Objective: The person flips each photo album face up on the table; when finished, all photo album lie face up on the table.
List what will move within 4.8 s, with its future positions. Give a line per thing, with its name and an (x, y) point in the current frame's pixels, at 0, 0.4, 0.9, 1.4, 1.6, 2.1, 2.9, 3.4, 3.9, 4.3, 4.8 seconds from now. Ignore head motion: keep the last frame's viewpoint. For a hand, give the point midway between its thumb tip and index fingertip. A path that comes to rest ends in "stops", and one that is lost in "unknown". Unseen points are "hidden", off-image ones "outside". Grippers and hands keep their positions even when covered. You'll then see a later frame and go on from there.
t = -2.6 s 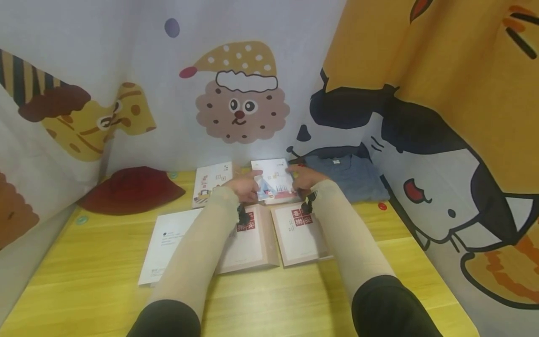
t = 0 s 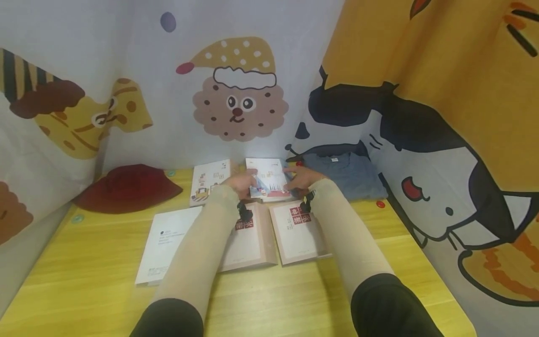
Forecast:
photo album with blue illustrated cover: (268, 179) (267, 178) (268, 179) (270, 177) (271, 176) (272, 173) (273, 170) (277, 169) (281, 170) (278, 175) (278, 177)
left hand: (258, 178) (258, 177) (258, 177) (261, 178) (262, 176) (264, 169) (267, 154) (270, 157) (276, 172) (272, 173) (263, 177)
right hand: (285, 179) (285, 179) (286, 179) (286, 179) (286, 179) (281, 176) (274, 164) (278, 149) (280, 159) (286, 172) (288, 173)

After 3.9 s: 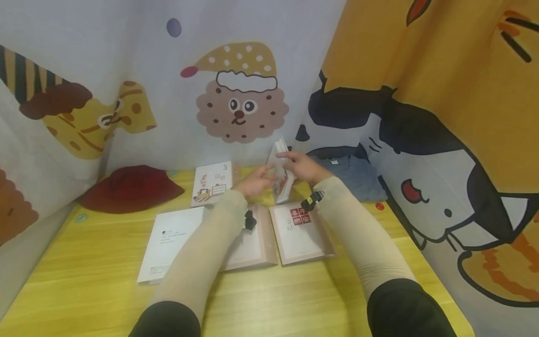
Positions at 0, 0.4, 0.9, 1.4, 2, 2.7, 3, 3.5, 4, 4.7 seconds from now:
photo album with blue illustrated cover: (281, 171) (278, 176) (278, 178) (278, 179) (276, 180) (273, 181) stops
left hand: (276, 174) (273, 175) (264, 178) (261, 180) stops
right hand: (281, 161) (287, 173) (288, 174) (290, 174) (290, 175) (289, 180) (288, 182) (286, 182) (277, 173) (245, 174)

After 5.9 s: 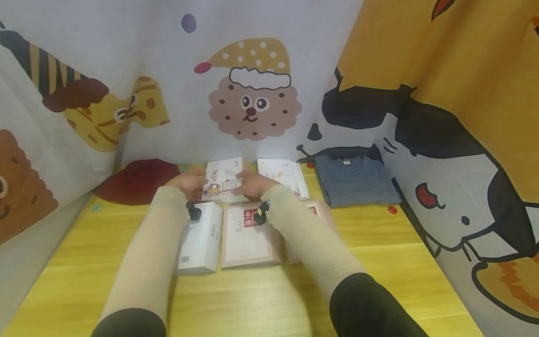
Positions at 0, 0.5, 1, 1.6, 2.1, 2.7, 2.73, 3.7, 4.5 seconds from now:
left hand: (206, 176) (210, 178) (211, 178) (209, 177) (213, 171) (213, 165) (214, 164) (222, 171) (215, 179)
right hand: (235, 183) (235, 183) (234, 183) (233, 184) (234, 181) (227, 173) (227, 173) (234, 156) (240, 174)

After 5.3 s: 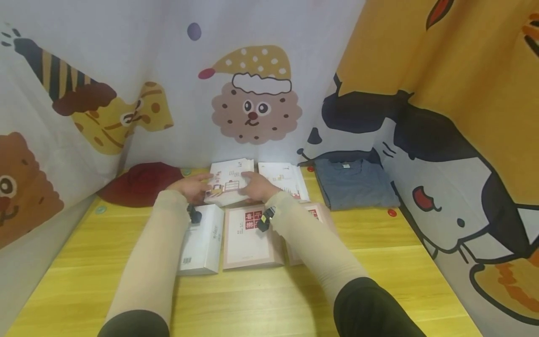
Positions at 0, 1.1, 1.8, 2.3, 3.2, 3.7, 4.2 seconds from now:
left hand: (212, 181) (209, 182) (197, 180) (180, 196) (161, 222) (170, 225) (169, 226)
right hand: (241, 182) (240, 180) (229, 187) (215, 211) (204, 231) stops

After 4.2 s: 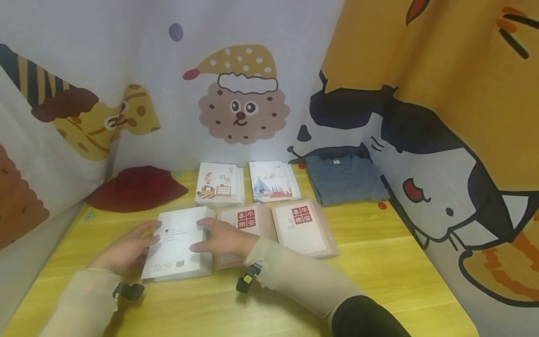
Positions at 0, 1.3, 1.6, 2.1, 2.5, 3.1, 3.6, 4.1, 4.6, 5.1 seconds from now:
white photo album with black text: (179, 242) (174, 236) (176, 234) (181, 231) (185, 237) (189, 237) (187, 239) (181, 241) (177, 241) (174, 240)
left hand: (159, 230) (158, 219) (160, 218) (162, 207) (173, 216) (173, 236) (175, 237) (164, 236) (159, 233) (158, 231)
right hand: (193, 234) (194, 233) (190, 236) (185, 229) (189, 218) (191, 219) (189, 233) (194, 237) (195, 240) (191, 239)

